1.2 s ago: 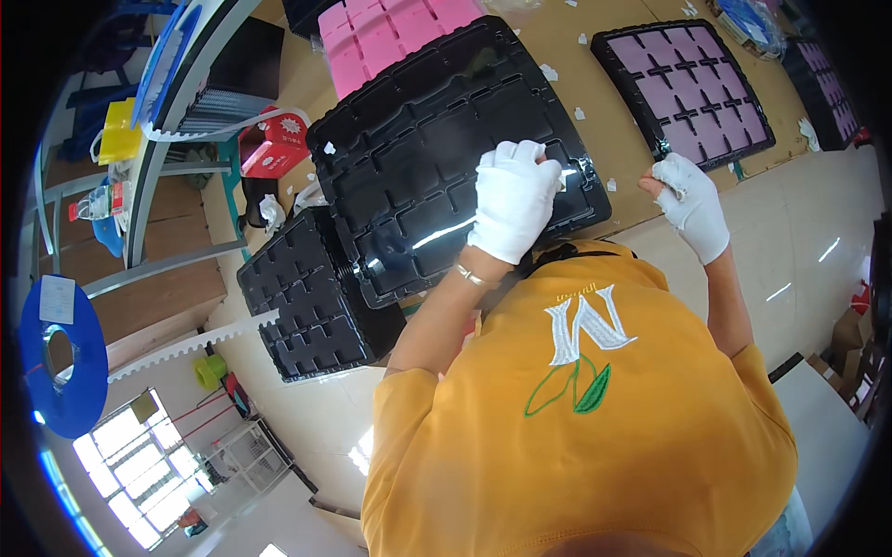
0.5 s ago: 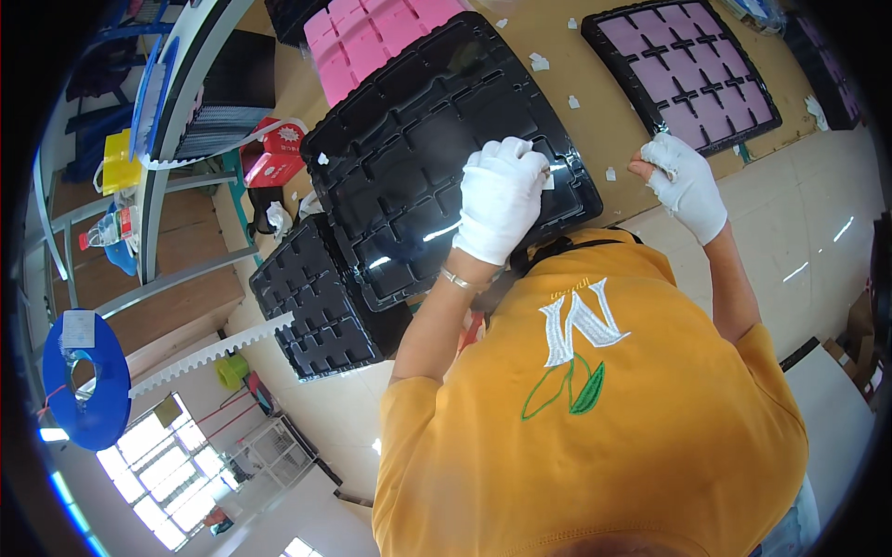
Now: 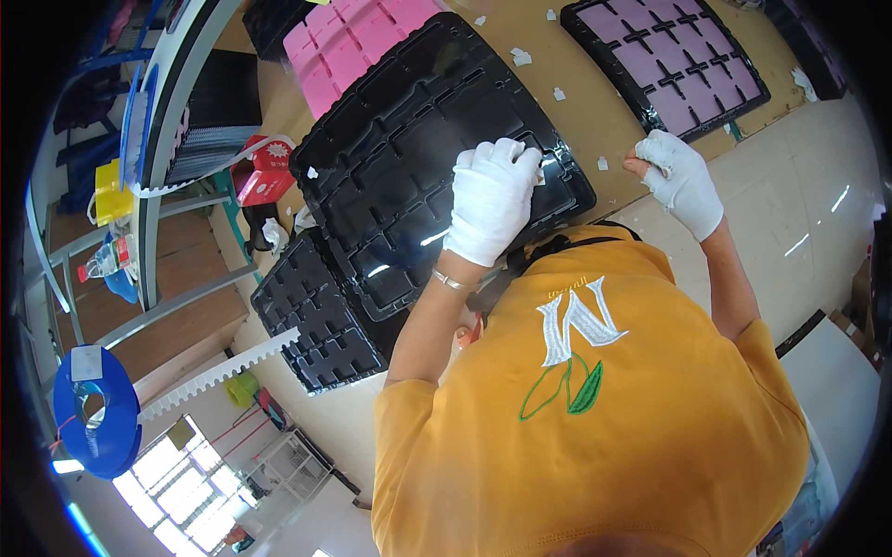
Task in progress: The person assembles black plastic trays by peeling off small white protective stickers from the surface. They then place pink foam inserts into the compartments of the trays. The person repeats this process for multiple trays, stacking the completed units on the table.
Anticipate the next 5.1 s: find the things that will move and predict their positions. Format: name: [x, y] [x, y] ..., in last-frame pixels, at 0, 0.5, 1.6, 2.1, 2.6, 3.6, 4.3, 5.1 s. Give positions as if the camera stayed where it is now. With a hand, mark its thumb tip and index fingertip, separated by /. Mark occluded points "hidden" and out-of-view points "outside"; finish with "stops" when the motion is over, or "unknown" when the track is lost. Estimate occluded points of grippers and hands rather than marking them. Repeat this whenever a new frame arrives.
pink foam insert sheet: [354, 38] [354, 38] [354, 38] [354, 38] [371, 38] [348, 43] [321, 42] [398, 176]
left hand: [528, 176]/[534, 164] [529, 173]/[534, 166] [327, 169]/[321, 163] [283, 138]/[284, 130] [338, 107]/[333, 118] [298, 87]/[301, 87] [288, 113]/[268, 108] [369, 282]/[337, 256]
right hand: [631, 167]/[638, 160] [634, 173]/[640, 164] [600, 127]/[603, 122] outside [463, 17]/outside [403, 26]/outside outside [553, 142]/[511, 144]

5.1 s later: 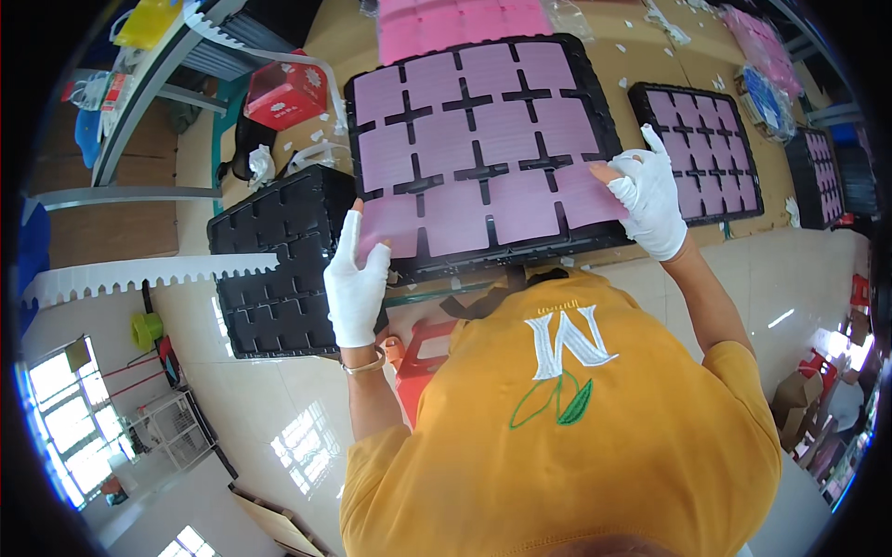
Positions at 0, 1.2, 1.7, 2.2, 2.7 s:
left hand: [380, 244]/[355, 202] [381, 242]/[372, 220] [367, 263]/[354, 250] [455, 278]/[429, 227] [434, 294]/[408, 249]
right hand: [618, 182]/[593, 167] [628, 202]/[618, 199] [664, 206]/[650, 196] [590, 267]/[585, 206] [599, 268]/[609, 202]

